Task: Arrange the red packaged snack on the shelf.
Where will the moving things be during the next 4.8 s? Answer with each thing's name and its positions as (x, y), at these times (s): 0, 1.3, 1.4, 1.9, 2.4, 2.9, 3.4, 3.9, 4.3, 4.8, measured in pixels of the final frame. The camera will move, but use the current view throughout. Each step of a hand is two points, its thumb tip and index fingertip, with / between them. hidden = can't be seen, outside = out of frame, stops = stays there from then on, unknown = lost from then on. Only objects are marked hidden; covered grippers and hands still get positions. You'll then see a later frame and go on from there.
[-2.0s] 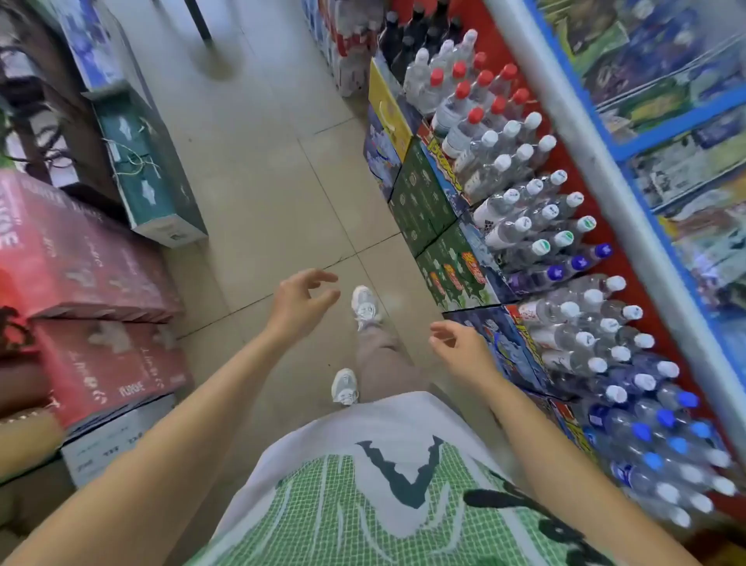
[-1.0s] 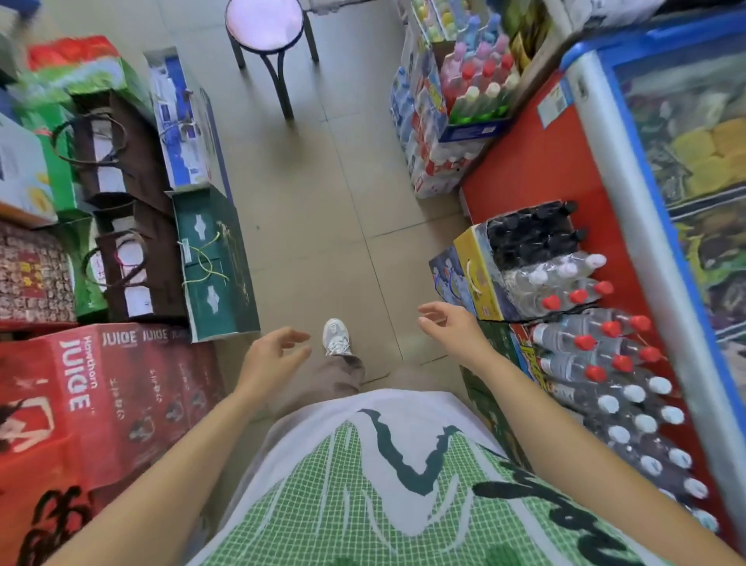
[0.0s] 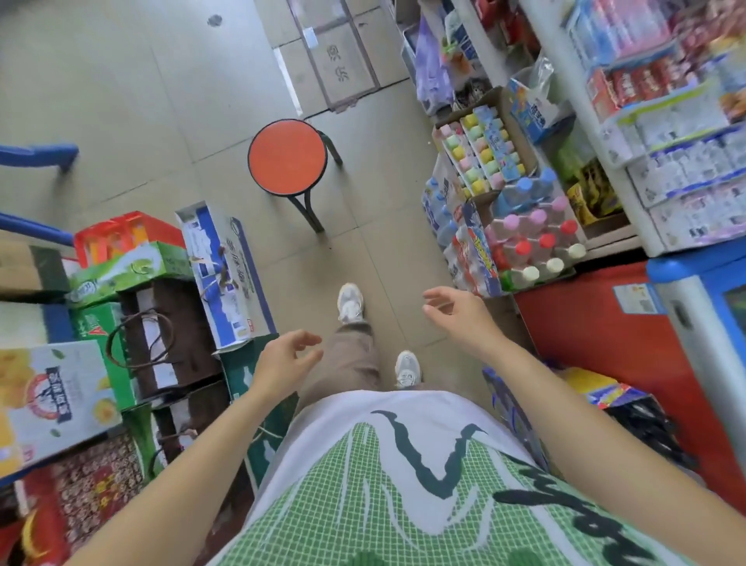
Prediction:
left hand: (320, 350)/(322, 344) outside outside outside (413, 66)/(418, 67) (401, 88)/(405, 89) (406, 42)/(412, 43) (461, 2)/outside outside outside
right hand: (425, 310)/(425, 300) outside outside (387, 1)/(395, 8) (420, 109)/(428, 112) (413, 106)/(417, 106) (427, 71)/(434, 69) (484, 32)/(511, 24) (494, 33)/(507, 24) (495, 34)/(507, 29)

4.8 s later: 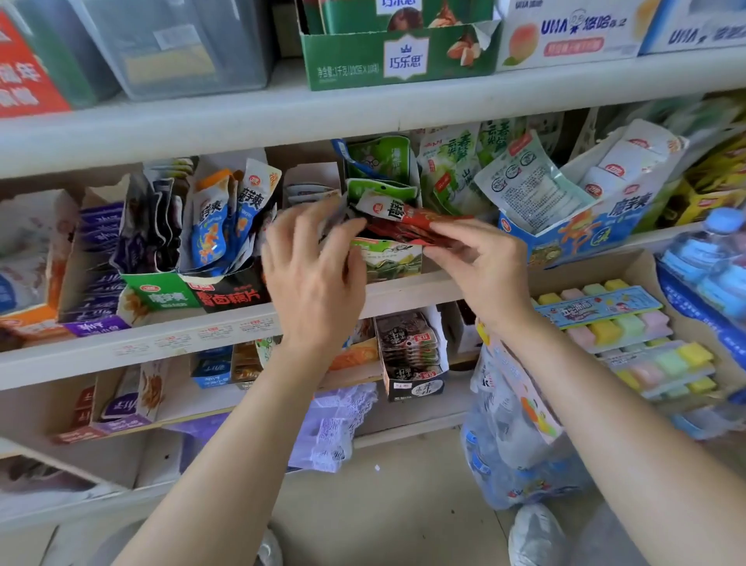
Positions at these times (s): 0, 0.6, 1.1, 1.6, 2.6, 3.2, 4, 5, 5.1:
red and white snack packet: (402, 229) (420, 242) (413, 231) (416, 231) (249, 336) (169, 368) (220, 319) (283, 203) (281, 202)
red and white snack packet: (410, 217) (441, 230) (440, 215) (435, 222) (331, 316) (297, 356) (412, 280) (408, 261) (389, 244)
left hand: (344, 239)/(350, 220) (416, 243)/(409, 235) (403, 251)/(399, 247) (435, 236)/(406, 242) (286, 356)/(284, 321) (206, 373)/(219, 353) (225, 341)/(224, 331) (260, 226)/(262, 221) (259, 220)/(258, 216)
right hand: (431, 248)/(436, 226) (461, 259)/(458, 250) (441, 253)/(440, 238) (452, 258)/(457, 244) (362, 318)/(375, 305) (281, 349)/(288, 365) (409, 281)/(410, 270) (403, 260)/(401, 246) (386, 249)/(385, 232)

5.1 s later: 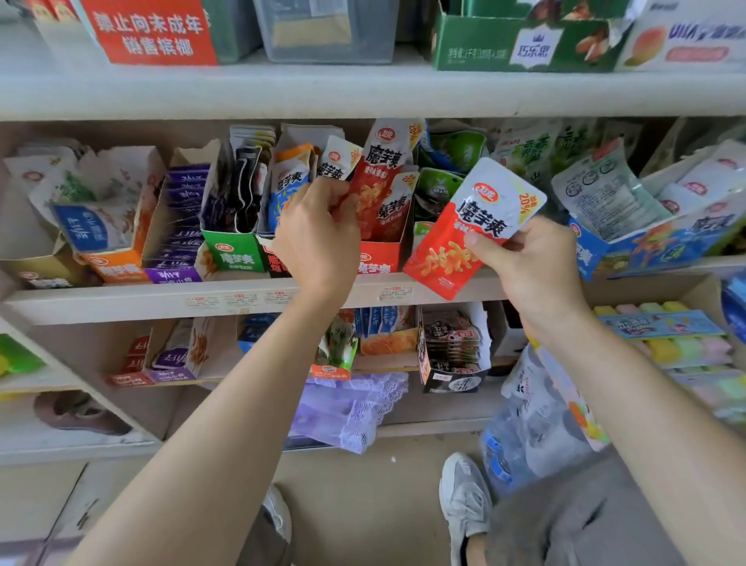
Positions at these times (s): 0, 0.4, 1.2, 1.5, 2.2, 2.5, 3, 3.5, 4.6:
red and white snack packet: (473, 229) (459, 184) (394, 205) (388, 206) (382, 223) (382, 223) (380, 197) (378, 201) (401, 226)
red snack display box: (381, 247) (381, 247) (381, 247) (381, 247) (381, 247) (381, 247) (373, 233) (373, 242) (391, 262)
left hand: (345, 193)/(344, 190) (367, 201)/(358, 197) (348, 202)/(365, 183) (339, 204)/(356, 182) (312, 237)/(332, 195) (333, 293)/(336, 258) (346, 279)/(358, 222) (384, 278)/(345, 230) (352, 323)/(354, 252)
right hand: (467, 234)/(470, 217) (457, 200)/(464, 181) (393, 209)/(419, 177) (403, 190)/(408, 174) (391, 262)/(408, 233) (384, 265)/(393, 232) (388, 252)/(396, 207) (419, 246)/(416, 218) (356, 295)/(392, 248)

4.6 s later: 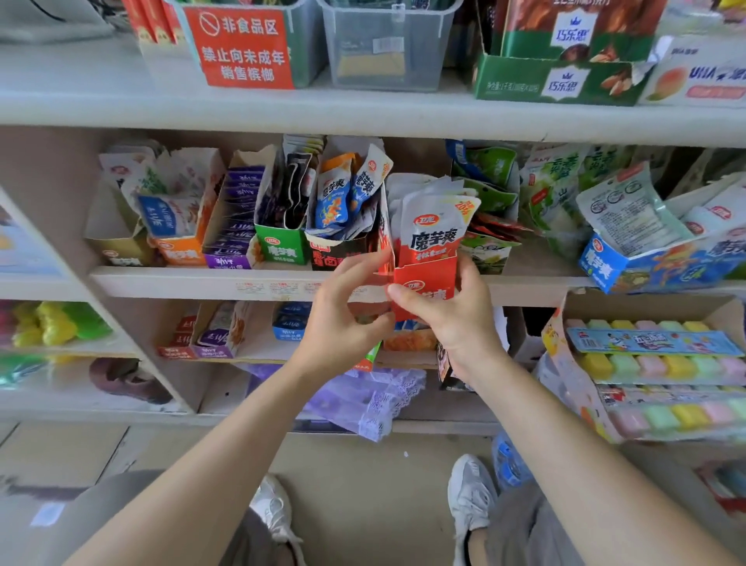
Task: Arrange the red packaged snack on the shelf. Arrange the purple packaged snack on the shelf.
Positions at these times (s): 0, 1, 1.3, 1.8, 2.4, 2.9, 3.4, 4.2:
red and white snack packet: (434, 231) (440, 302) (404, 260) (385, 217) (352, 205) (276, 180) (244, 187) (237, 206)
red snack display box: (422, 263) (388, 317) (356, 289) (345, 260) (316, 254) (276, 222) (269, 220) (262, 223)
purple snack display box: (240, 212) (240, 212) (240, 212) (236, 203) (144, 255) (38, 323) (49, 348) (81, 366)
left hand: (383, 314)/(389, 251) (234, 290)/(224, 273) (245, 266)/(190, 255) (244, 233)/(197, 230) (149, 293)/(85, 297) (40, 378)/outside (48, 408)/outside (73, 435)/(16, 428)
right hand: (390, 289)/(423, 250) (376, 376)/(403, 328) (333, 336)/(362, 299) (321, 283)/(351, 245) (281, 280)/(309, 250) (203, 244)/(249, 222) (205, 244)/(236, 231) (232, 292)/(238, 247)

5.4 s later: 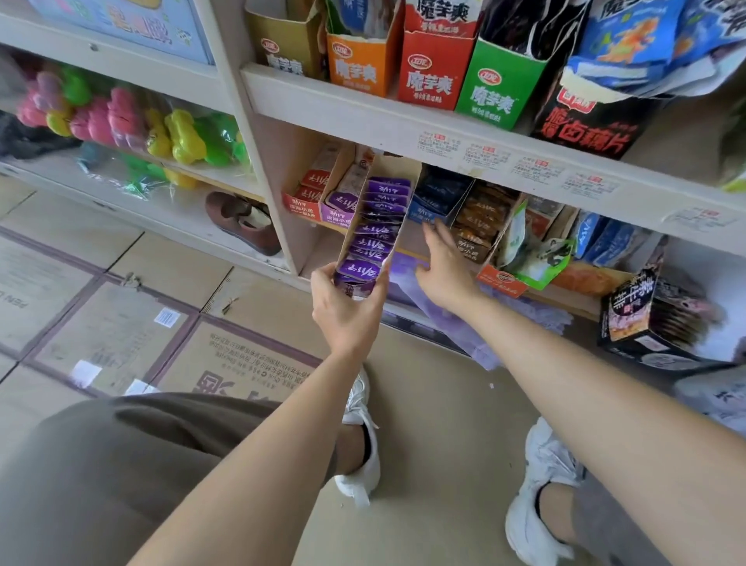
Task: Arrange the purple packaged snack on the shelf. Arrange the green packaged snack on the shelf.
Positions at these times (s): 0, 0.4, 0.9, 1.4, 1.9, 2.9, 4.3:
purple snack display box: (375, 228) (372, 229) (376, 227) (389, 207) (392, 201) stops
green and white snack packet: (513, 237) (513, 237) (513, 237) (513, 237) (513, 237) (513, 237) (437, 228)
left hand: (387, 268)/(345, 269) (376, 271)/(335, 271) (382, 265)/(339, 262) (398, 254)/(358, 231) (408, 296)/(386, 252) (451, 274)/(455, 238) (444, 228)/(451, 233)
right hand: (423, 265)/(426, 221) (417, 258)/(425, 203) (449, 265)/(436, 235) (455, 300)/(445, 248) (457, 298)/(446, 246) (545, 326)/(544, 279) (582, 290)/(591, 284)

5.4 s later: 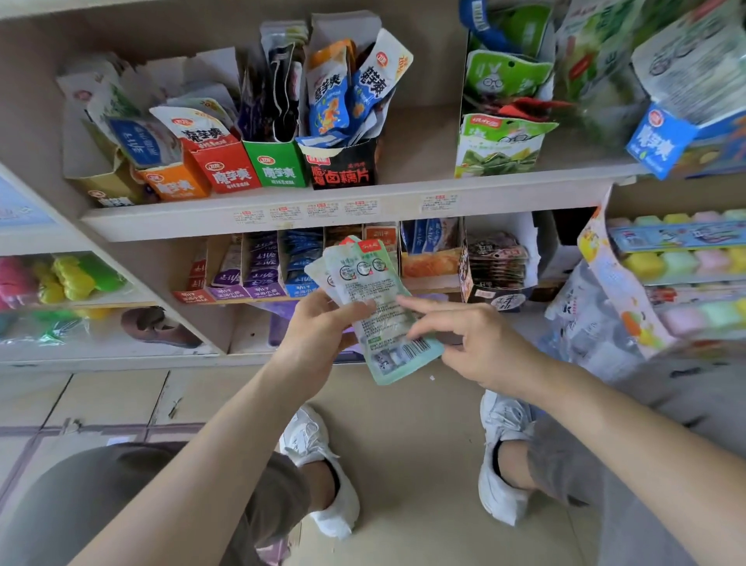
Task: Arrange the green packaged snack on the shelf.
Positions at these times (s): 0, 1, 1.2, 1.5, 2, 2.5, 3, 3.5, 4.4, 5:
green and white snack packet: (375, 309) (397, 280) (387, 262) (436, 212) (592, 131) (589, 71) (603, 66) (599, 54) (592, 61) hidden
green and white snack packet: (332, 268) (441, 302) (469, 261) (550, 212) outside outside (733, 103) (705, 54) (635, 59) (595, 62)
left hand: (370, 306)/(374, 291) (398, 298)/(386, 292) (382, 283)/(368, 278) (441, 236)/(439, 228) (602, 132)/(602, 142) (608, 64)/(590, 89) (614, 37)/(602, 20) (580, 90)/(597, 33) (584, 131)/(585, 86) (505, 152)/(497, 105)
right hand: (440, 344)/(406, 339) (423, 297)/(411, 292) (483, 264)/(478, 279) (580, 224)/(566, 218) outside outside outside (719, 76)/outside (622, 122)/(655, 69) (623, 77)/(630, 88)

